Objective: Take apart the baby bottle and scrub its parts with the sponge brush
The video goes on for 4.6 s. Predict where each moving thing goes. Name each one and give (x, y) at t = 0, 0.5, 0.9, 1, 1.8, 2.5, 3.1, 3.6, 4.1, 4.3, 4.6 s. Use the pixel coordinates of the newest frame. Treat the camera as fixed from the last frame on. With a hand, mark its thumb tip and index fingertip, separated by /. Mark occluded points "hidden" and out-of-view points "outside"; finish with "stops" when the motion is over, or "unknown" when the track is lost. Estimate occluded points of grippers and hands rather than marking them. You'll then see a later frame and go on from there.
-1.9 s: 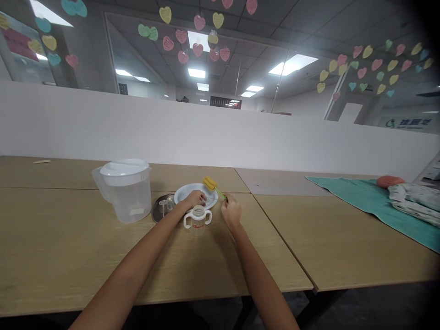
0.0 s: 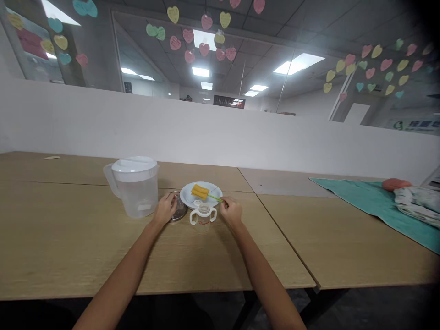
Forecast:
white bottle collar ring: (187, 193) (182, 199) (188, 202) (188, 199) (184, 196) (189, 194) (186, 195) (192, 198) (193, 200) (190, 199) (179, 197)
left hand: (177, 200)/(180, 196) (181, 202)/(184, 200) (184, 202)/(187, 199) (187, 203)/(190, 198) (186, 198)/(183, 195) (184, 196)/(179, 191) (180, 194)/(176, 186) (190, 198)/(190, 194) (194, 203)/(189, 206) (192, 203)/(188, 204) (184, 200)/(179, 189)

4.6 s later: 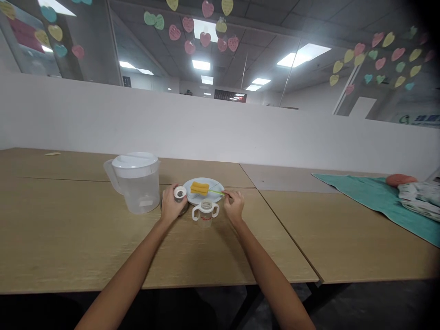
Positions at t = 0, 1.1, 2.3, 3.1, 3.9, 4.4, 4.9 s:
yellow sponge brush with green handle: (208, 191) (211, 190) (212, 189) (218, 180) (214, 185) (207, 192) (203, 200)
baby bottle with white handles: (206, 212) (206, 212) (206, 212) (209, 213) (192, 201) (177, 192) (189, 202)
white bottle collar ring: (180, 192) (179, 199) hidden (180, 205) stops
left hand: (185, 196)/(180, 185) (183, 201)/(180, 191) (189, 201)/(190, 196) (215, 222)/(209, 202) (200, 207)/(184, 190) (185, 195)/(177, 184) (190, 203)/(196, 194)
right hand: (228, 195)/(222, 193) (231, 195)/(224, 192) (231, 194)/(224, 191) (232, 192)/(229, 189) (227, 189)/(227, 192) (219, 193)/(221, 196) (212, 199)/(216, 199)

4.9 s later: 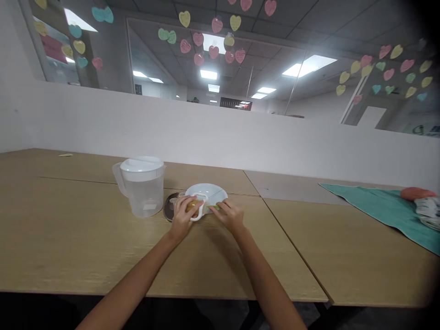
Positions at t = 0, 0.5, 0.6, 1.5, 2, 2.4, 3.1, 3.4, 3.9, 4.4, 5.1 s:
yellow sponge brush with green handle: (206, 205) (208, 203) (206, 204) (233, 199) (228, 202) (228, 197) stops
baby bottle with white handles: (192, 207) (187, 203) (192, 205) (196, 205) (205, 217) stops
silicone nipple with straw: (173, 201) (173, 201) (173, 201) (173, 201) (173, 201) (175, 197) (177, 189) (178, 186) (194, 197) (196, 204) (195, 204)
thin wire straw brush: (210, 195) (210, 195) (210, 195) (210, 195) (210, 195) (210, 195) (206, 183) (205, 178) (202, 169) (203, 177) hidden
left hand: (193, 208)/(199, 200) (191, 205)/(197, 196) (194, 207)/(201, 199) (202, 212)/(191, 195) (206, 224)/(202, 204) (178, 198)/(177, 195) (178, 200)/(176, 206) (178, 194)/(180, 193) (195, 198)/(195, 196) (198, 204)/(200, 203) (198, 204)/(200, 203)
right hand: (215, 206)/(219, 205) (219, 203)/(223, 204) (215, 206)/(218, 206) (243, 207)/(241, 205) (232, 214)/(231, 211) (227, 195)/(228, 198) (208, 202)/(207, 202) (209, 198)/(208, 198) (211, 176)/(207, 174) (201, 186)/(200, 186) (198, 200)/(199, 199)

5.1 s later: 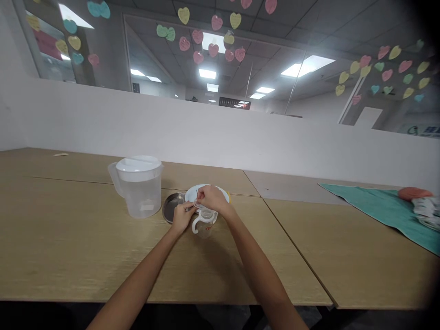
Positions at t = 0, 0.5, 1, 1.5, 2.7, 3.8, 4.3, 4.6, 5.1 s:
silicone nipple with straw: (195, 205) (196, 206) hidden hidden (198, 206) (199, 207) (194, 200) (202, 199) (202, 199)
left hand: (198, 206)/(200, 204) (199, 207)/(202, 208) (198, 207)/(201, 209) (197, 206)/(198, 208) (198, 206)/(200, 207) (200, 206)/(201, 211) (195, 203)/(198, 203) (180, 203)/(185, 199) (183, 210)/(185, 204)
right hand: (199, 202)/(199, 201) (191, 185)/(197, 201) (192, 196)/(192, 196) (190, 195)/(192, 198) (195, 190)/(196, 192) (224, 192)/(226, 193) (194, 202)/(192, 201) (206, 200)/(204, 201) (204, 198)/(200, 197)

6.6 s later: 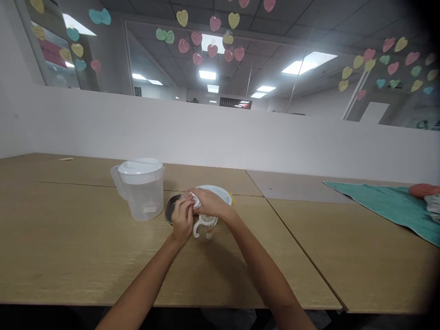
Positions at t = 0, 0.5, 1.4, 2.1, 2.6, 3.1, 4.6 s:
white bottle collar ring: (195, 200) (193, 200) (207, 192) (207, 214) (205, 213) (204, 211) (208, 212)
silicone nipple with straw: (192, 199) (191, 199) (207, 185) (208, 204) hidden hidden (208, 206)
left hand: (191, 205)/(193, 202) (185, 197)/(182, 197) (200, 211)/(191, 191) (209, 222)/(203, 195) (208, 220)/(207, 208) (208, 220)/(207, 201) (206, 221)/(205, 199)
right hand: (193, 210)/(187, 194) (190, 207)/(188, 199) (201, 194)/(206, 190) (208, 210)/(212, 208) (203, 207)/(203, 195) (198, 214)/(198, 194) (204, 214)/(210, 205)

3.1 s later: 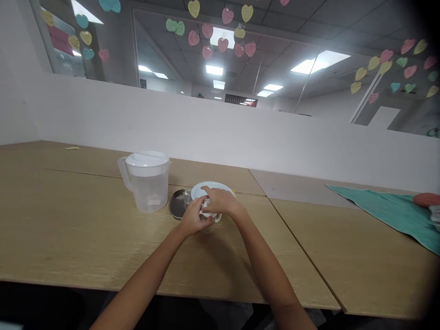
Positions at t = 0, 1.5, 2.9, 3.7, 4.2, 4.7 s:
clear plastic bottle cap: (186, 196) hidden (186, 201) (206, 199) (213, 204) (214, 203)
left hand: (211, 216)/(210, 198) (209, 217)/(208, 195) (187, 203)/(186, 196) (206, 207)/(205, 194) (212, 210)/(214, 196) (213, 211)/(214, 196)
right hand: (202, 210)/(202, 190) (207, 210)/(213, 201) (206, 210)/(213, 200) (208, 208)/(217, 207) (208, 211)/(220, 192) (207, 212)/(218, 194)

